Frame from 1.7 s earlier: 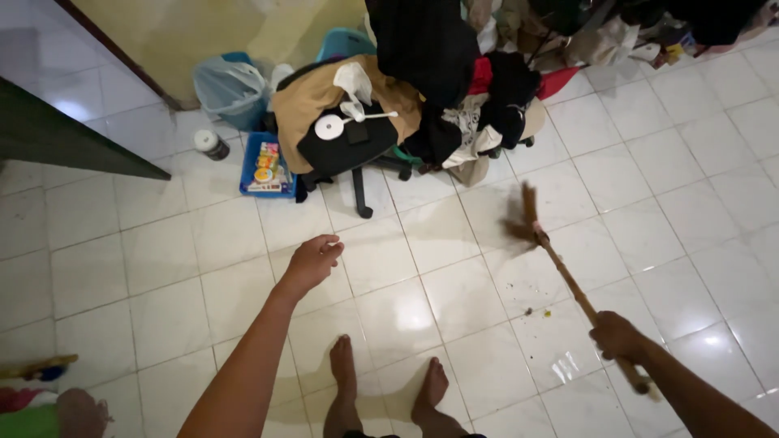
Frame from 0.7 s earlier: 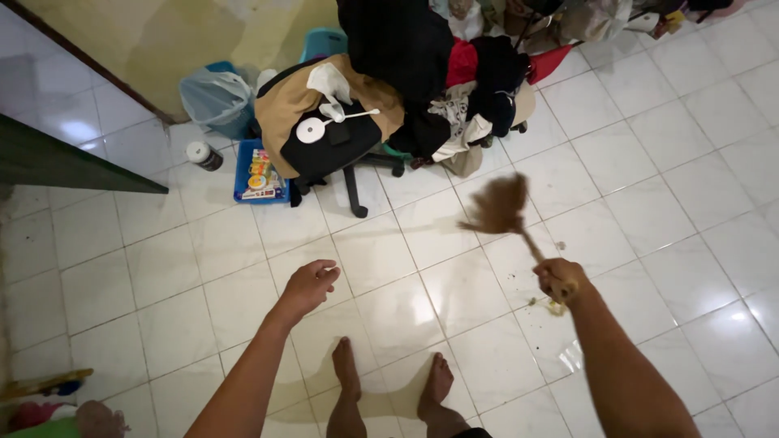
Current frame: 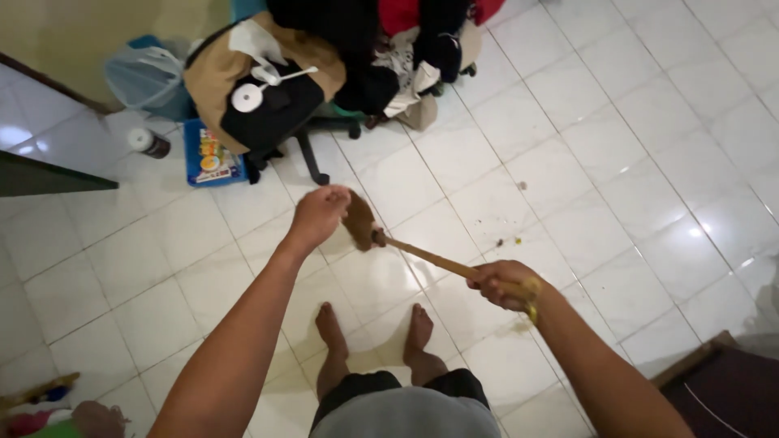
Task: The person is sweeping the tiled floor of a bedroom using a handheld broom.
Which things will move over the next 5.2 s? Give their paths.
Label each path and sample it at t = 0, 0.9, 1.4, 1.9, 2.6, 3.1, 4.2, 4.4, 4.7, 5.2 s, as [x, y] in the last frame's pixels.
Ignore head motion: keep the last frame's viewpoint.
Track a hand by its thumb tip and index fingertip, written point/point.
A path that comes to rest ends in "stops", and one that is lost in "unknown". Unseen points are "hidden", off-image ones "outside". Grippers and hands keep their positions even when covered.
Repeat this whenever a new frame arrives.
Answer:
straw broom with wooden handle: [424, 254] [570, 258] [548, 298] [616, 249] outside outside outside outside outside [507, 344]
left hand: [351, 202]/[352, 200] [424, 195]/[427, 191] [485, 203]/[488, 200] [486, 208]/[489, 205] [597, 260]/[598, 261] [579, 319]/[581, 320] [523, 401]/[528, 398] [559, 397]/[563, 397] [626, 376]/[627, 378] [664, 246]/[661, 251]
right hand: [475, 276]/[476, 281] [593, 322]/[595, 299] [601, 336]/[593, 336] [612, 306]/[617, 297] outside outside outside outside outside [496, 352]/[493, 353]

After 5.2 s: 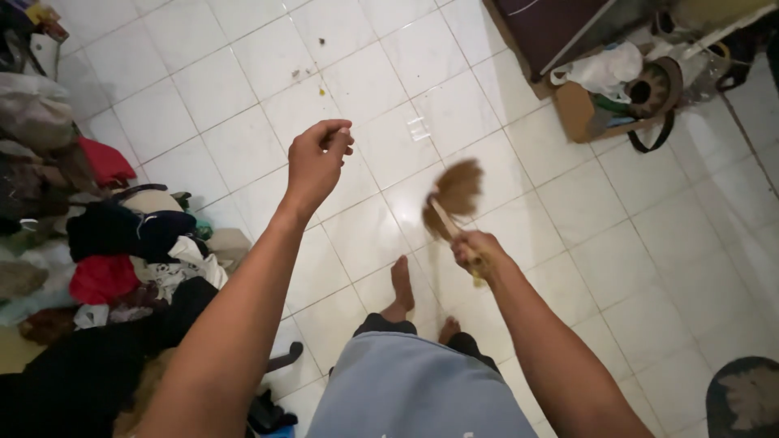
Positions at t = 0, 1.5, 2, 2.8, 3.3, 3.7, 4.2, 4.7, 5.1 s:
straw broom with wooden handle: [450, 226] [459, 140] [400, 62] [512, 105] [439, 5] [538, 29] [413, 4] outside outside
left hand: [345, 131]/[352, 126] outside outside outside outside outside outside outside outside
right hand: [457, 237]/[457, 241] [459, 141]/[461, 143] [441, 90]/[438, 101] [515, 120]/[513, 126] [472, 43]/[469, 50] [539, 66]/[543, 72] [441, 18]/[440, 25] [523, 10]/[528, 1] outside

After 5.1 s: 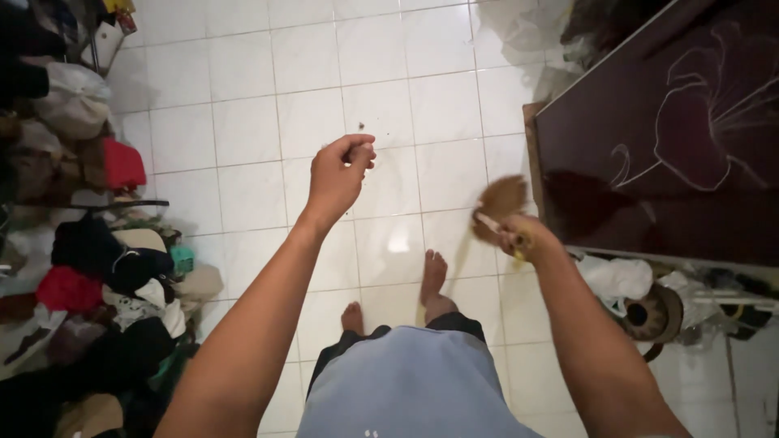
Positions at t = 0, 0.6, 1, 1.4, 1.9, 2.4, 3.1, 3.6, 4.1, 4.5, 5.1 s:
straw broom with wooden handle: [499, 225] [539, 148] [549, 193] [456, 191] [398, 325] [387, 307] [371, 141] [369, 126] [384, 219] [398, 106] [360, 94]
left hand: [368, 145]/[374, 140] [412, 126]/[413, 120] [353, 170]/[352, 162] [278, 262]/[274, 249] [238, 323]/[234, 308] [209, 312]/[205, 301] [221, 284]/[218, 276] [232, 258]/[228, 249] [222, 276]/[217, 267] [232, 285]/[227, 278] [210, 213]/[205, 208]
right hand: [502, 225]/[499, 229] [580, 188]/[576, 194] [552, 210]/[550, 219] [482, 200]/[483, 205] [459, 364]/[457, 330] [419, 282]/[425, 287] [399, 151]/[405, 151] [425, 137]/[421, 126] [419, 182]/[426, 188] [425, 101]/[432, 105] [420, 95]/[416, 88]

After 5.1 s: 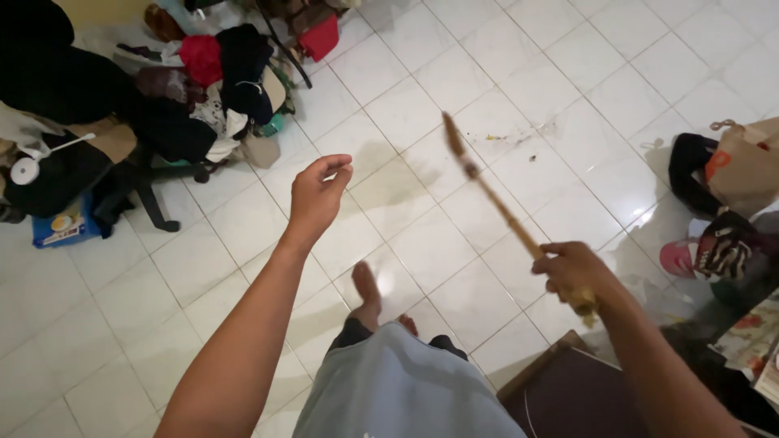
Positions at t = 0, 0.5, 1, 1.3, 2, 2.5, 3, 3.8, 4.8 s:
straw broom with wooden handle: [506, 215] [345, 214] [421, 152] [445, 118] [328, 117] [472, 75] [426, 18] [461, 28] outside
left hand: [348, 167]/[349, 158] [302, 92]/[305, 87] [261, 45]/[264, 42] [250, 26]/[253, 23] outside outside outside outside outside
right hand: [537, 267]/[540, 257] [384, 222]/[380, 230] [457, 163]/[455, 170] [452, 151]/[455, 158] [369, 121]/[367, 120] [493, 99]/[491, 107] [460, 29]/[465, 41] [471, 55]/[471, 58] outside

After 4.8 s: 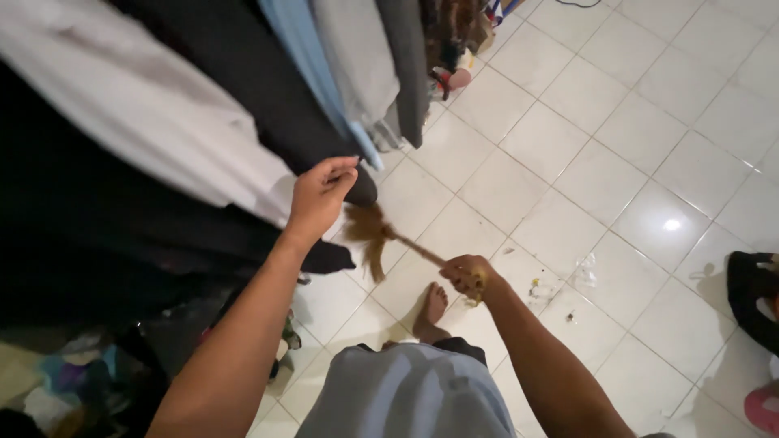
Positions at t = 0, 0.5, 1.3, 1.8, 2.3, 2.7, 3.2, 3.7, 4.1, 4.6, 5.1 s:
straw broom with wooden handle: [411, 246] [573, 221] [519, 172] [601, 120] [612, 64] [561, 58] [702, 32] outside outside outside outside
left hand: [353, 173]/[355, 163] [434, 115]/[435, 107] [516, 25]/[516, 21] outside outside outside outside outside outside outside outside
right hand: [448, 269]/[443, 273] [599, 247]/[586, 248] [558, 202]/[546, 200] [615, 145]/[608, 152] [615, 91]/[619, 102] [600, 80]/[589, 89] [697, 60]/[692, 71] outside [669, 3]/[658, 5] outside outside

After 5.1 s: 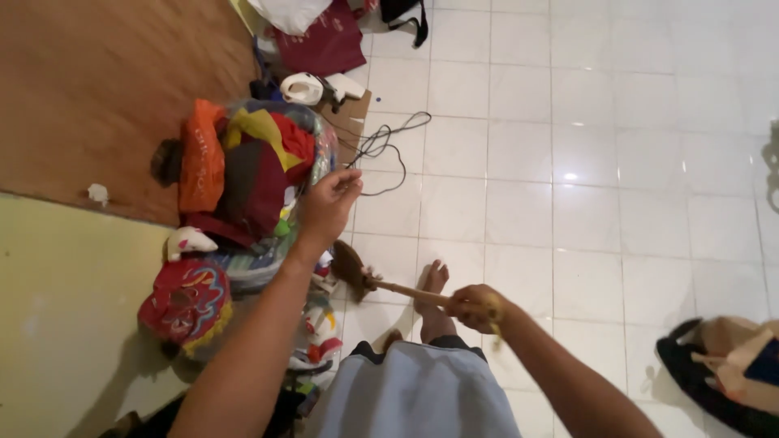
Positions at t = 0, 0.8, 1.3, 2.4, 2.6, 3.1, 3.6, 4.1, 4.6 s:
straw broom with wooden handle: [408, 292] [545, 143] [463, 109] [412, 36] [456, 36] outside outside outside outside
left hand: [360, 184]/[358, 175] [408, 59]/[406, 56] outside outside outside outside outside outside outside
right hand: [455, 295]/[450, 306] [553, 174]/[550, 182] [511, 121]/[515, 125] [446, 50]/[442, 54] [488, 47]/[488, 47] [541, 10]/[542, 19] outside outside outside

